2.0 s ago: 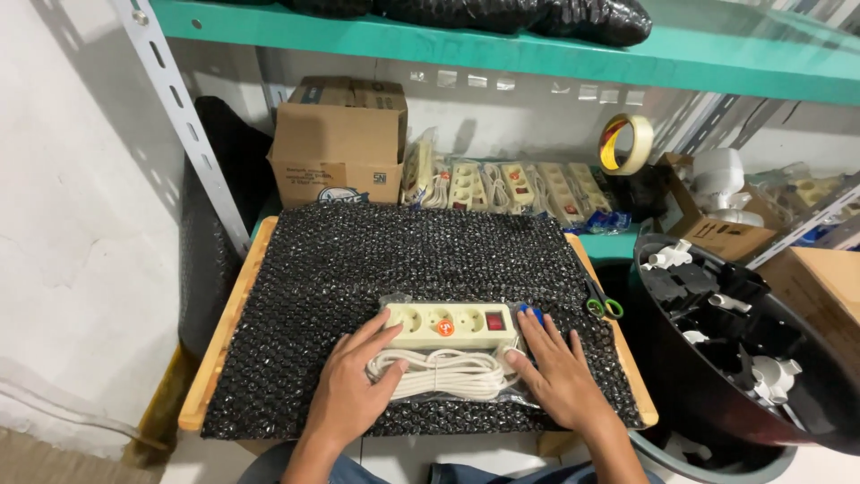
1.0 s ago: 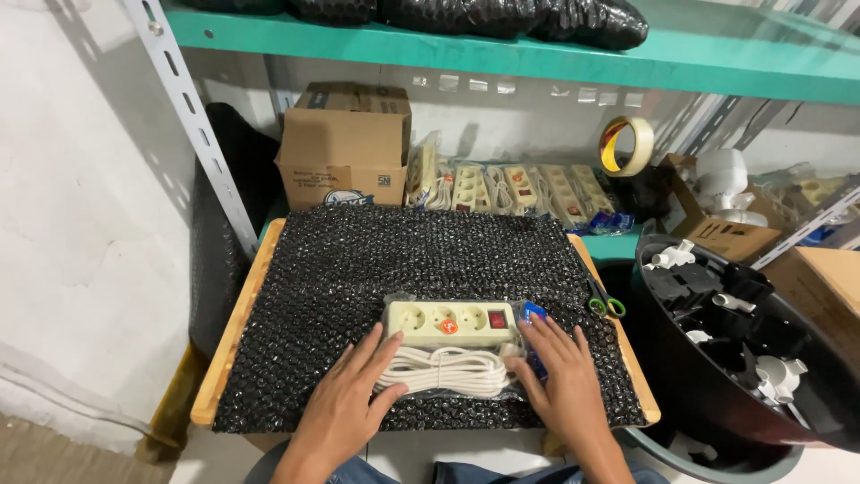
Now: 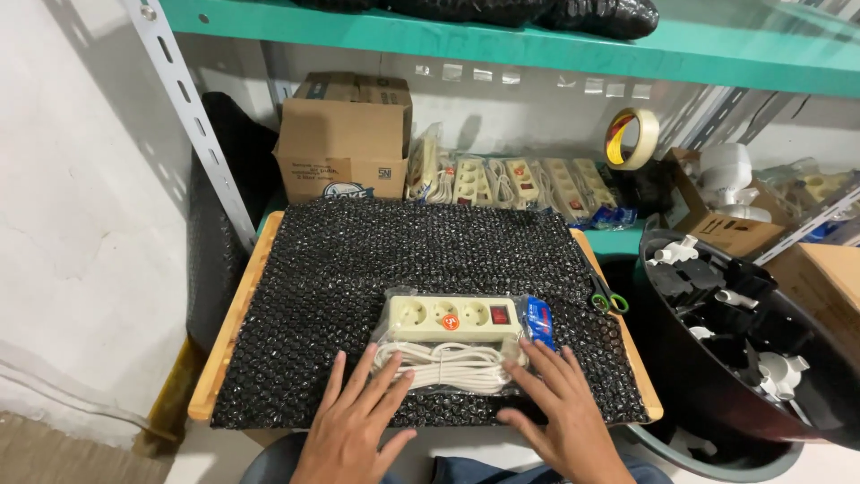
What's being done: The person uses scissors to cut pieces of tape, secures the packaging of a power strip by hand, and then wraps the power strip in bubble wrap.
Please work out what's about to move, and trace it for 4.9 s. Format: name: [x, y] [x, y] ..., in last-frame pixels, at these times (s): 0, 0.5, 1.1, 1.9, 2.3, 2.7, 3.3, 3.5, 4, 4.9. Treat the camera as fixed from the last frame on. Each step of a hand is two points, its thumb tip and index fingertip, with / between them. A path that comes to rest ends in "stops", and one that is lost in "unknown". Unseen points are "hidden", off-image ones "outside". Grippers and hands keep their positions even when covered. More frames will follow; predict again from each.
left hand: [416, 432]/[411, 373] [414, 413]/[420, 399] [412, 391]/[414, 384] [410, 381]/[411, 371] [409, 375]/[409, 368] [409, 365]/[409, 362] [409, 356]/[404, 361] [409, 362]/[406, 364] [395, 367]/[382, 324] [390, 344]/[382, 308]
right hand: [499, 415]/[503, 360] [493, 427]/[493, 401] [501, 394]/[505, 385] [528, 396]/[526, 387] [516, 387]/[514, 377] [494, 402]/[477, 383] [490, 376]/[475, 356] [490, 383]/[480, 361] [504, 337]/[522, 298] [520, 331]/[529, 293]

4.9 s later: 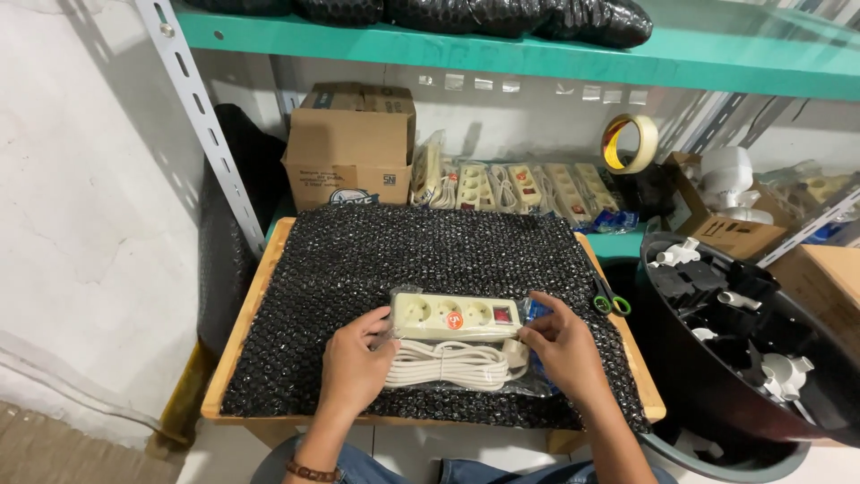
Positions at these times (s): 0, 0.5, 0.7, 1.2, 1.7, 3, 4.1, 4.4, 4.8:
bagged cream power strip with cord: [457, 339] [454, 316] [452, 316] [453, 318] [454, 318] [457, 315] [455, 301] stops
black bubble wrap sheet: [433, 312] [433, 312] [433, 312] [433, 312] [433, 312] [433, 316] [438, 294] stops
left hand: [396, 343]/[388, 308] [395, 321]/[387, 287] [394, 314]/[387, 288] [400, 329]/[387, 303] [386, 327]/[382, 306] [459, 425]/[438, 359] [419, 329]/[427, 323] [420, 328]/[426, 322] [418, 324]/[420, 321]
right hand: [522, 330]/[531, 293] [521, 314]/[522, 282] [518, 303]/[522, 278] [514, 330]/[526, 300] [540, 321]/[553, 300] [509, 430]/[498, 397] [490, 314]/[495, 314] [487, 312]/[494, 310] [489, 315]/[498, 318]

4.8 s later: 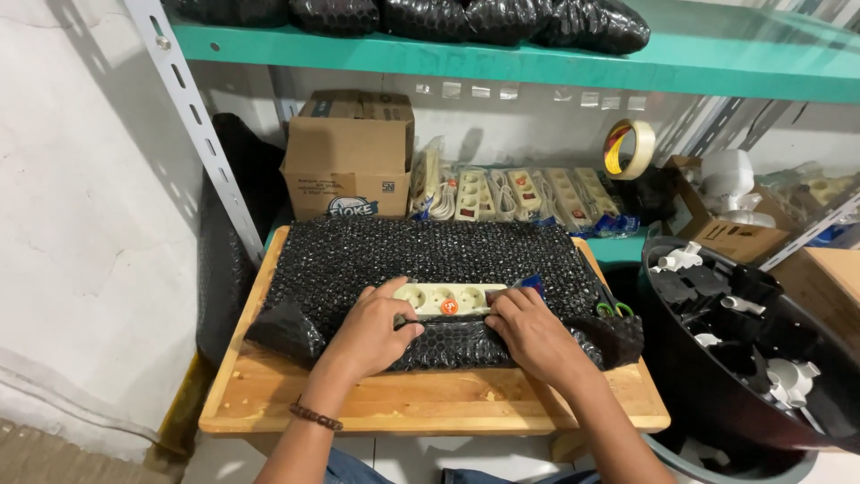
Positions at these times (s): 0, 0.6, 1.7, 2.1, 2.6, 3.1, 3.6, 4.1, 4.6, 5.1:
bagged cream power strip with cord: [453, 304] [452, 304] [454, 303] [453, 302] [457, 324] [457, 333] [461, 322] hidden hidden hidden
black bubble wrap sheet: [437, 298] [437, 300] [436, 299] [439, 296] [439, 305] [440, 315] [441, 310] [439, 294] [434, 282] [431, 280]
left hand: [415, 330]/[418, 327] [413, 324]/[411, 320] [416, 335]/[426, 320] [414, 370]/[419, 329] [401, 369]/[418, 347] [402, 379]/[426, 353] [415, 361]/[418, 347] [408, 301]/[418, 289] [406, 270]/[412, 269] [413, 257]/[407, 267]
right hand: [488, 321]/[497, 323] [487, 325]/[497, 319] [480, 364]/[470, 327] [485, 363]/[472, 320] [502, 384]/[493, 346] [509, 393]/[494, 348] [515, 366]/[500, 323] [506, 318]/[499, 292] [505, 273]/[504, 279] [507, 252]/[507, 271]

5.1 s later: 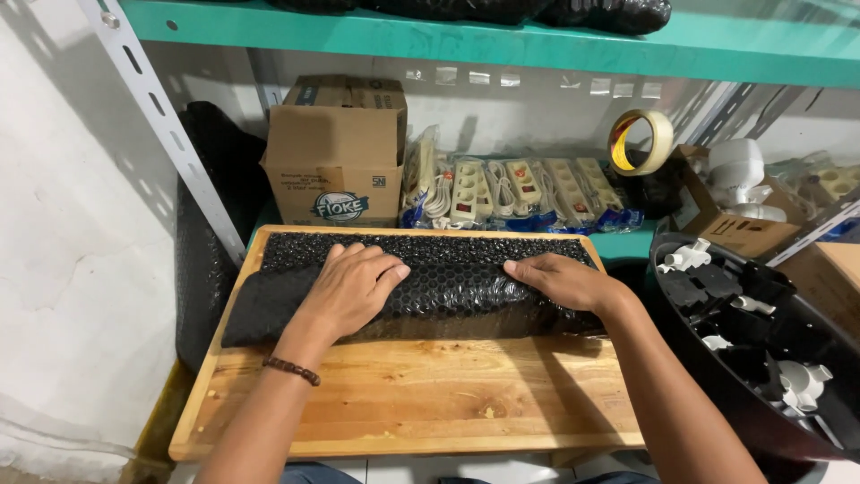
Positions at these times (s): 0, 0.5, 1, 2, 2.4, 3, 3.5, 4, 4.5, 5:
left hand: [405, 268]/[399, 276] [418, 267]/[397, 261] [416, 259]/[398, 268] [417, 273]/[389, 291] [420, 291]/[390, 286] [418, 288]/[390, 288] [440, 358]/[437, 279] [429, 355]/[429, 281] [417, 356]/[418, 282] [416, 357]/[418, 283]
right hand: [508, 260]/[508, 278] [501, 245]/[508, 259] [505, 241]/[512, 250] [497, 276]/[510, 288] [498, 267]/[505, 284] [458, 296]/[458, 275] [454, 290]/[454, 277] [478, 290]/[479, 269] [555, 277]/[562, 284] [552, 264]/[563, 252]

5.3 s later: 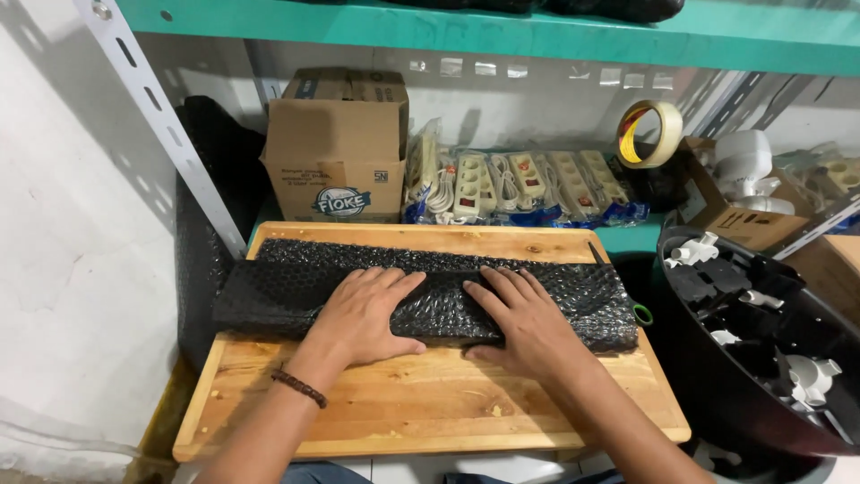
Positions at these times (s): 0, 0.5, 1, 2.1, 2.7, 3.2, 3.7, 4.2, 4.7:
black bubble wrap sheet: [427, 298] [428, 288] [432, 285] [433, 288] [427, 282] [431, 290] [432, 288] [437, 331] [440, 316]
left hand: [423, 353]/[421, 280] [425, 331]/[421, 263] [415, 322]/[406, 272] [427, 304]/[429, 240] [435, 306]/[420, 254] [407, 329]/[421, 263] [389, 318]/[419, 263] [392, 356]/[432, 286] [401, 297]/[419, 265]
right hand: [470, 357]/[468, 287] [485, 329]/[465, 276] [487, 314]/[473, 278] [459, 280]/[465, 251] [457, 264]/[466, 249] [466, 296]/[466, 270] [489, 319]/[474, 279] [513, 336]/[483, 299] [495, 283]/[477, 264]

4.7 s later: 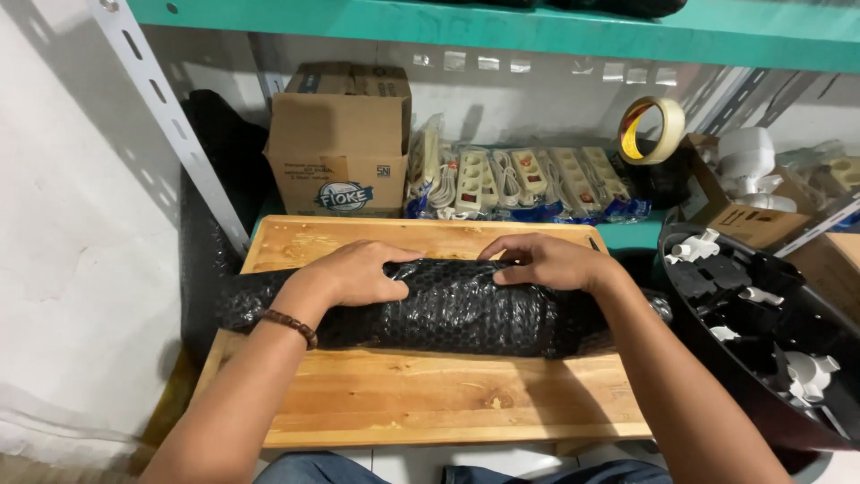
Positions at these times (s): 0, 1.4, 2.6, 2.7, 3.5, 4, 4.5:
left hand: [403, 288]/[420, 257] [397, 286]/[404, 292] [450, 318]/[439, 292] [449, 316]/[440, 291] [448, 306]/[455, 294] [449, 307]/[452, 296] [445, 291]/[449, 282]
right hand: [496, 275]/[478, 257] [493, 293]/[486, 268] [477, 306]/[480, 291] [479, 318]/[480, 296] [475, 313]/[472, 304] [469, 303]/[468, 295] [517, 141]/[510, 143]

